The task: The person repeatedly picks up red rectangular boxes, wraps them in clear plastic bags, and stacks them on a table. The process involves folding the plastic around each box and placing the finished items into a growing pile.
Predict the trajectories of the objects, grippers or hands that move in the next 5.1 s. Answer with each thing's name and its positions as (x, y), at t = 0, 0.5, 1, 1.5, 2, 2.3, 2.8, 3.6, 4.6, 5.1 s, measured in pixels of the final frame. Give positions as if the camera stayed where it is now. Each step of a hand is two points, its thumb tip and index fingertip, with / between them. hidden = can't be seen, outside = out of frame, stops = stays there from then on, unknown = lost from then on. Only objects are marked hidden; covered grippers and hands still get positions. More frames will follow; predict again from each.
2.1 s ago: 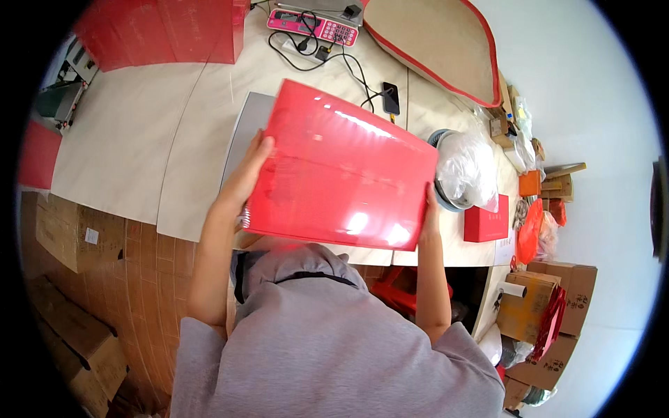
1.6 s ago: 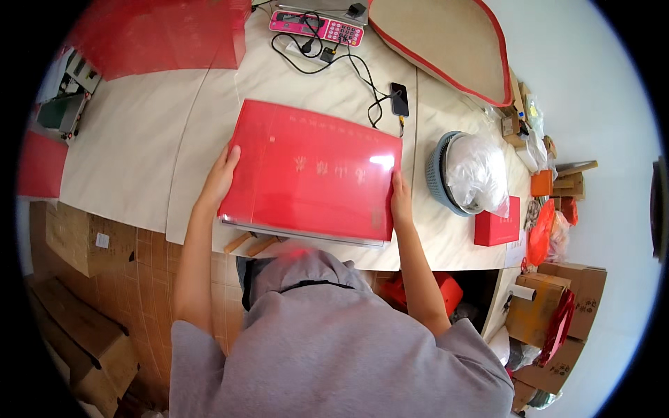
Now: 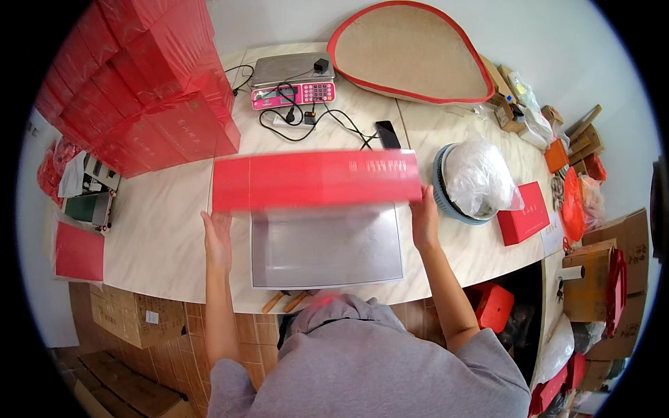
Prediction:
red gift box: (316, 181) (322, 221) (369, 227) (339, 229) (313, 231) (354, 224) (274, 234) (317, 209) (318, 247) (317, 214)
left hand: (201, 212)/(223, 197) (229, 252)/(245, 247) (298, 211)/(299, 203) (213, 242)/(211, 221) (234, 222)/(243, 220) (279, 216)/(277, 210) (198, 230)/(204, 230) (251, 201)/(245, 188) (243, 233)/(245, 218) (251, 206)/(252, 195)
right hand: (431, 187)/(408, 181) (415, 238)/(398, 235) (447, 223)/(429, 221) (423, 192)/(415, 190) (398, 201)/(391, 200) (445, 194)/(439, 198) (343, 205)/(340, 202) (398, 187)/(394, 186) (407, 218)/(397, 203) (399, 193)/(396, 180)

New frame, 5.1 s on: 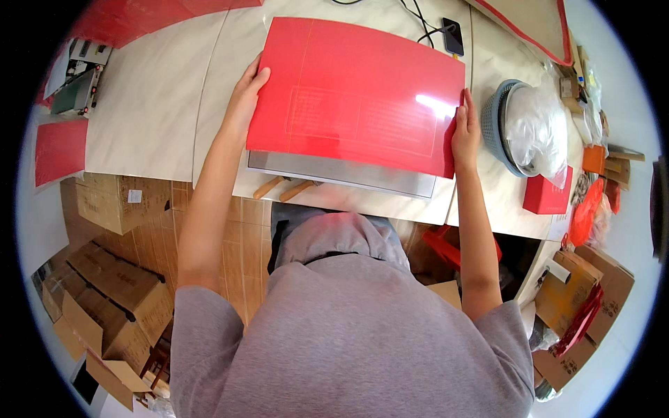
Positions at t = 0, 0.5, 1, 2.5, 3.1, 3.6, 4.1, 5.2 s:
red gift box: (358, 96) (332, 145) (283, 121) (485, 142) (426, 149) (417, 135) (409, 123) (469, 90)
left hand: (270, 67)/(272, 55) (232, 131)/(232, 115) (192, 134)/(202, 119) (370, 170)/(370, 136) (334, 180)/(338, 169) (307, 180)/(317, 172) (295, 174)/(302, 167) (322, 121)/(349, 96)
right hand: (464, 108)/(463, 92) (436, 145)/(436, 131) (371, 87)/(389, 44) (557, 190)/(549, 148) (452, 175)/(490, 103) (441, 143)/(475, 76) (435, 133)/(469, 66) (591, 111)/(570, 81)

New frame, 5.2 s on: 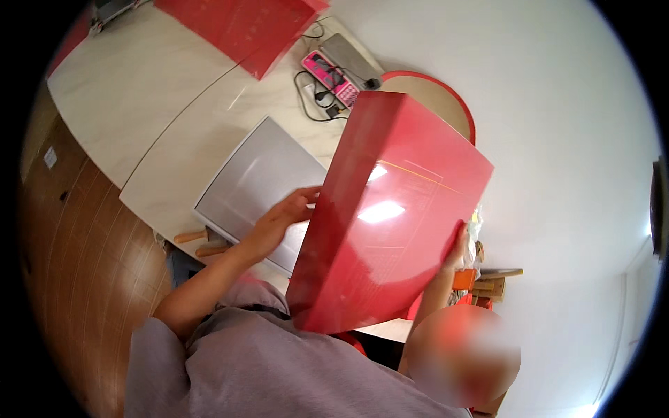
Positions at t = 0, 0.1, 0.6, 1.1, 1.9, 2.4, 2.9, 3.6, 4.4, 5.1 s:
red gift box: (387, 209) (382, 217) (357, 225) (227, 112) (117, 76) (120, 80) stops
clear plastic bag: hidden hidden hidden hidden hidden hidden hidden (436, 280) (395, 264) (352, 202)
left hand: (305, 197)/(317, 190) (337, 202)/(344, 189) (334, 173)/(331, 170) (130, 73)/(155, 65) (78, 110)/(84, 105) (80, 116)/(80, 121) (171, 120)/(165, 113) (307, 211)/(307, 194) (391, 254)/(386, 251) (346, 143)/(345, 167)
right hand: (461, 226)/(450, 211) (453, 230)/(441, 215) (427, 241)/(412, 223) (345, 142)/(331, 118) (144, 100)/(167, 56) (319, 208)/(322, 204) (388, 263)/(390, 270) (442, 291)/(444, 287) (408, 277)/(409, 268) (371, 223)/(400, 207)

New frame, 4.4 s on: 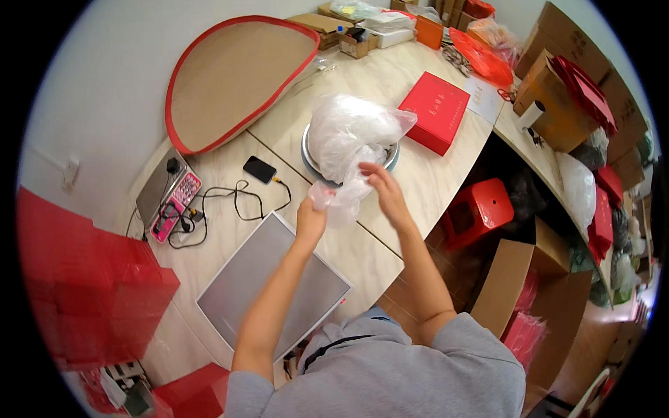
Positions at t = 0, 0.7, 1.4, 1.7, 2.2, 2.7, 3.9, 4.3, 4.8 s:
clear plastic bag: (345, 190) (228, 305) (208, 402) outside outside outside (175, 397) (186, 386) (213, 374)
left hand: (329, 195)/(329, 192) (178, 322)/(194, 325) outside outside outside outside outside/(184, 415) (198, 416)/(199, 409) (233, 407)/(234, 402)
right hand: (367, 177)/(357, 168) (257, 270)/(246, 222) (168, 339)/(174, 343) outside outside outside (176, 360)/(179, 363) (179, 352)/(184, 356) (195, 338)/(198, 341)

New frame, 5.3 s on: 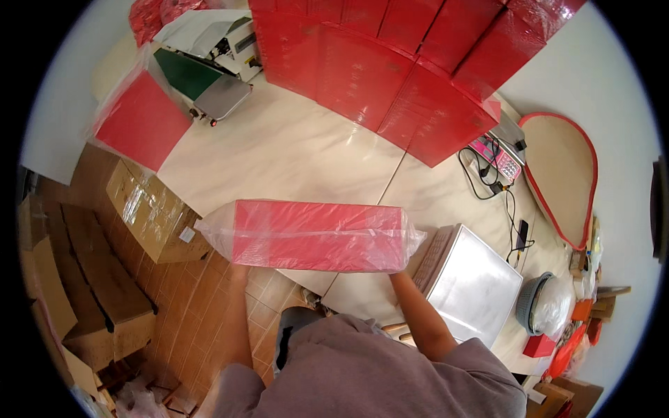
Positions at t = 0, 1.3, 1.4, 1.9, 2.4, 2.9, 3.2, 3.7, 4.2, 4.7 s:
red gift box: (319, 236) (306, 256) (308, 231) (300, 187) (300, 187) (317, 181) (228, 168) (149, 133) (152, 126) (152, 126)
clear plastic bag: (314, 236) (319, 233) (316, 212) (294, 184) (300, 192) (321, 185) (241, 170) (149, 133) (147, 119) (147, 119)
left hand: (234, 246)/(237, 235) (222, 228)/(262, 225) (226, 218)/(257, 207) (228, 219)/(231, 196) (173, 213)/(171, 197) (203, 213)/(208, 201) (132, 213)/(139, 196) (91, 187)/(94, 177) (78, 159)/(81, 151) (117, 138)/(124, 132)
right hand: (392, 226)/(378, 220) (393, 209)/(364, 215) (395, 199)/(366, 212) (373, 186)/(377, 176) (443, 151)/(444, 148) (406, 139)/(405, 141) (305, 80)/(298, 78) (168, 59)/(170, 64) (169, 16)/(170, 20) outside

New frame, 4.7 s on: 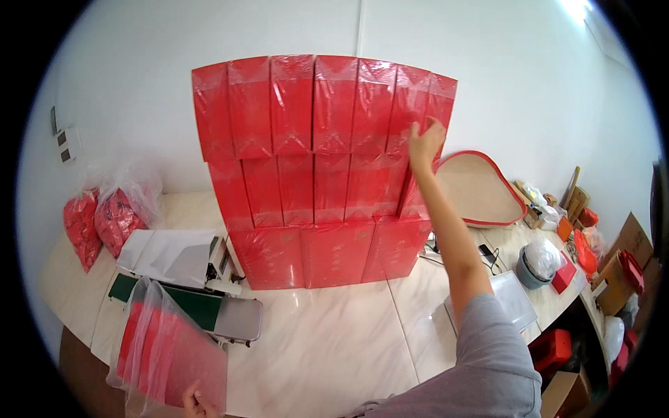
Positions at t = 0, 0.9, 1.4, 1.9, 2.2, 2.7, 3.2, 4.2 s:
red gift box: (439, 113) (426, 114) (441, 117) (453, 119) (499, 143) (537, 291) (541, 279) (530, 276)
left hand: (196, 391)/(195, 383) (327, 390)/(327, 383) (382, 378)/(382, 374) (395, 383)/(396, 376) (397, 351)/(393, 342) (452, 301)/(455, 290) (511, 301)/(495, 294) (503, 291)/(485, 285)
right hand: (411, 124)/(426, 118) (404, 153)/(436, 132) (421, 160)/(456, 140) (452, 107)/(489, 98) (535, 140)/(561, 132) (587, 276)/(582, 243) (574, 268)/(561, 265) (553, 268)/(539, 259)

